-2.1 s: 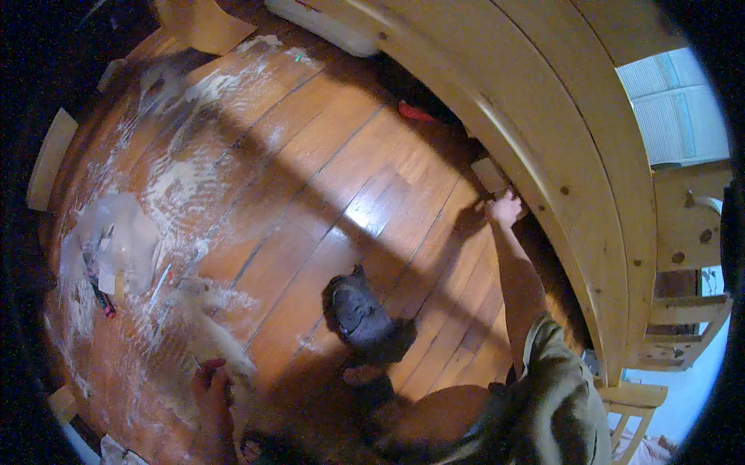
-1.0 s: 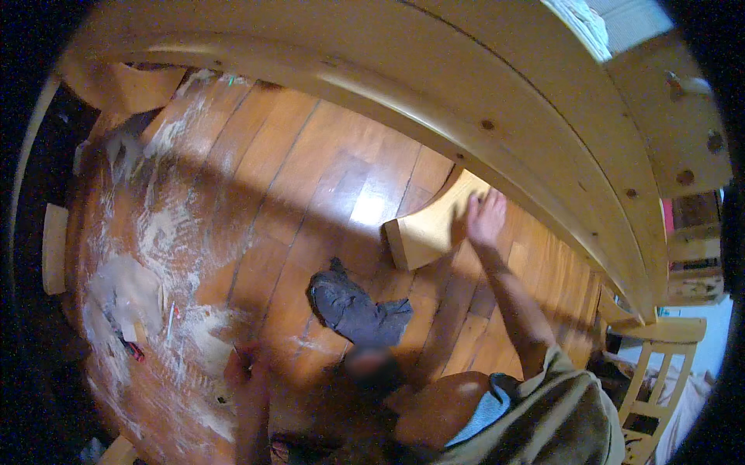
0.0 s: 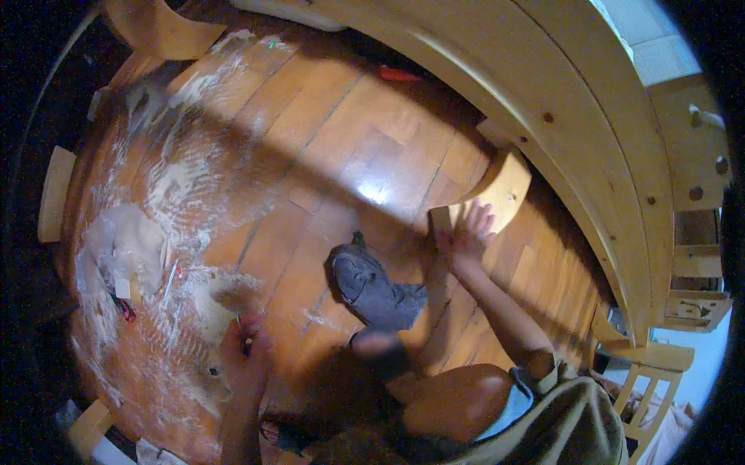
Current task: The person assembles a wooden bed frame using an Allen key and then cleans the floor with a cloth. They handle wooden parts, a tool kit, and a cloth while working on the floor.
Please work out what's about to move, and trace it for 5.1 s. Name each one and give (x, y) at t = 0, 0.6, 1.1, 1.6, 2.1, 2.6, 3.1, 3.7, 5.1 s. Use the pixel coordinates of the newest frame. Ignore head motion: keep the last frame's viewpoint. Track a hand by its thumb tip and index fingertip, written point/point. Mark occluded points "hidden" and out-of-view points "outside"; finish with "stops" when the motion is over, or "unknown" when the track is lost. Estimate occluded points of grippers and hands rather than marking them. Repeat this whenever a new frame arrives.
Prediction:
curved wooden piece: (489, 198) (511, 167) (489, 114) (502, 133) stops
clear plastic bag with parts: (126, 253) (126, 253) (126, 253) (126, 253) (126, 253) (124, 260) (70, 287) (182, 365) (149, 414)
metal bolt: (242, 329) (246, 331) (251, 336) (166, 340) (119, 313) (70, 243) hidden (148, 426) hidden
left hand: (261, 335)/(257, 321) (264, 332)/(261, 327) (262, 331)/(259, 328) (171, 337)/(165, 332) (125, 313)/(126, 317) (74, 248)/(78, 255) unknown
right hand: (443, 222)/(470, 203) (501, 179)/(521, 162) (493, 147)/(505, 145) (488, 138)/(499, 134) (209, 242)/(186, 227) (128, 224)/(124, 218) (104, 235)/(99, 230) (176, 307)/(182, 298) (97, 348)/(103, 345)

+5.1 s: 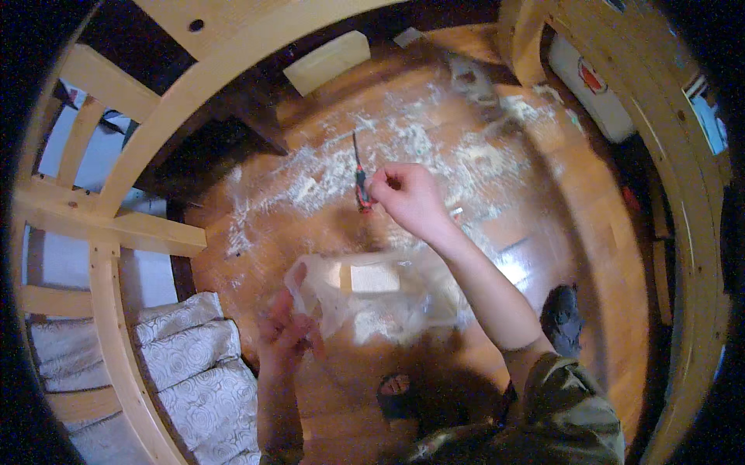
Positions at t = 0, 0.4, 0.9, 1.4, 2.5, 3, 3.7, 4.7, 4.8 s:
clear plastic bag with parts: (370, 291) (337, 300) (356, 295) (404, 263) (434, 266) (398, 258) (391, 273) (355, 265) (355, 263)
red and black screwdriver: (361, 184) (362, 174) (468, 189) (612, 148) hidden hidden hidden hidden hidden
dark gray cloth: (561, 319) (561, 319) (561, 319) (561, 319) (561, 319) (593, 313) (522, 185) (548, 151) (586, 148)
left hand: (303, 322)/(288, 275) (279, 328)/(268, 290) (274, 319)/(272, 281) (295, 281)/(299, 255) (341, 272)/(343, 224) (298, 262)/(299, 219) (279, 292)/(269, 257) (241, 320)/(245, 302) (242, 328)/(241, 308)
right hand: (362, 200)/(366, 204) (361, 192)/(374, 195) (467, 205)/(464, 214) (609, 150)/(607, 152) (590, 249)/(598, 227) (600, 324)/(617, 311) (524, 210)/(529, 184) (561, 161)/(566, 140) (588, 157)/(596, 142)

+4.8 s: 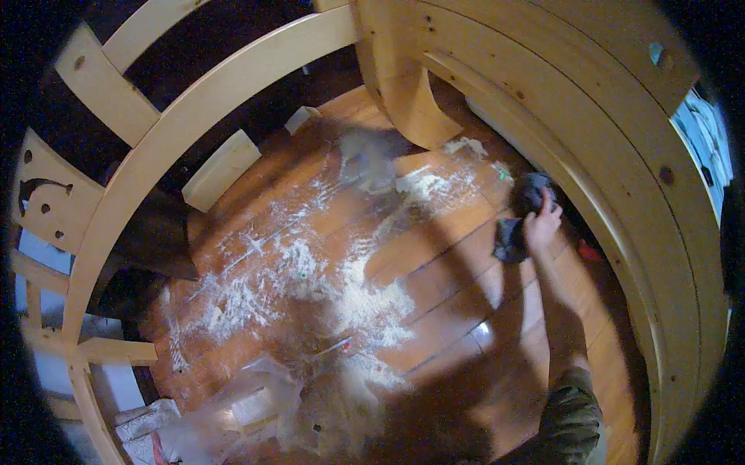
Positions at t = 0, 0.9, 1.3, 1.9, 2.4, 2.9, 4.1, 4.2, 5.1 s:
clear plastic bag with parts: (239, 413) (228, 418) (203, 432) (186, 439) (189, 437) (181, 444) (231, 384) (234, 382) (231, 396)
dark gray cloth: (526, 207) (346, 312) (482, 319) (421, 386) stops
metal bolt: hidden (174, 460) outside outside outside outside (194, 409) stops
thin white pen: (333, 346) (333, 346) (333, 346) (333, 346) hidden hidden hidden hidden (220, 381)
left hand: (161, 463)/(160, 447) outside/(151, 446) outside/(133, 456) outside/(133, 449) outside/(131, 453) outside/(131, 453) (206, 419)/(211, 402) (207, 420)/(211, 405) (203, 419)/(198, 396)
right hand: (530, 219)/(539, 195) (381, 302)/(365, 272) (483, 327)/(481, 302) outside (317, 413)/(298, 397) (290, 398)/(267, 384) (314, 330)/(316, 311) (313, 325)/(316, 311) (228, 376)/(223, 371)

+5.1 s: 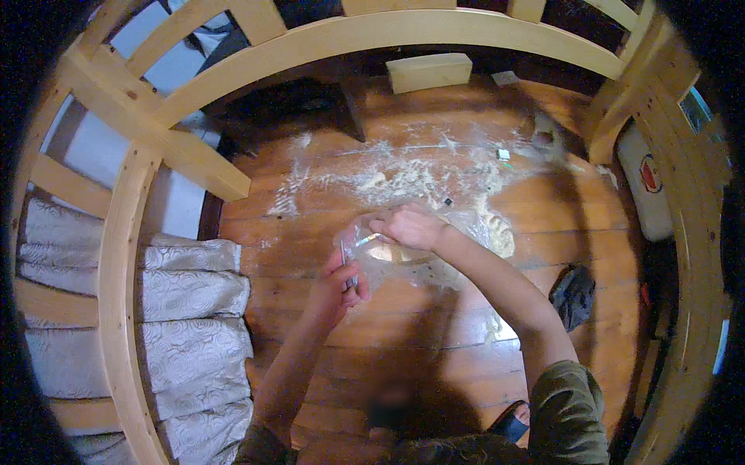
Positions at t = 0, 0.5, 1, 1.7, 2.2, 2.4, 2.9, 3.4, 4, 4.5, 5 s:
clear plastic bag with parts: (413, 250) (414, 243) (412, 234) (373, 296) (421, 263) (442, 257) (406, 268) (432, 266) (432, 266) hidden hidden
metal bolt: (345, 256) (342, 255) hidden hidden (357, 236) (373, 243) (225, 134) hidden hidden (638, 309) (703, 298)
Allen key: hidden hidden hidden hidden hidden hidden (221, 33) hidden hidden (698, 296) hidden
left hand: (356, 265)/(356, 238) (351, 254)/(363, 255) (322, 233)/(337, 224) (270, 281)/(285, 271) (370, 247)/(376, 228) (382, 252)/(390, 232) (225, 147)/(232, 151) (271, 54)/(265, 50) (236, 89)/(238, 73) (634, 275)/(624, 272) (706, 318)/(700, 314)
right hand: (390, 235)/(383, 228) (409, 241)/(403, 223) (505, 266)/(535, 256) (427, 230)/(431, 227) (402, 253)/(401, 255) (404, 254)/(408, 247) (431, 276)/(411, 254) (518, 302)/(517, 285) (551, 303)/(556, 273) (641, 351)/(637, 333) (690, 334)/(687, 326)

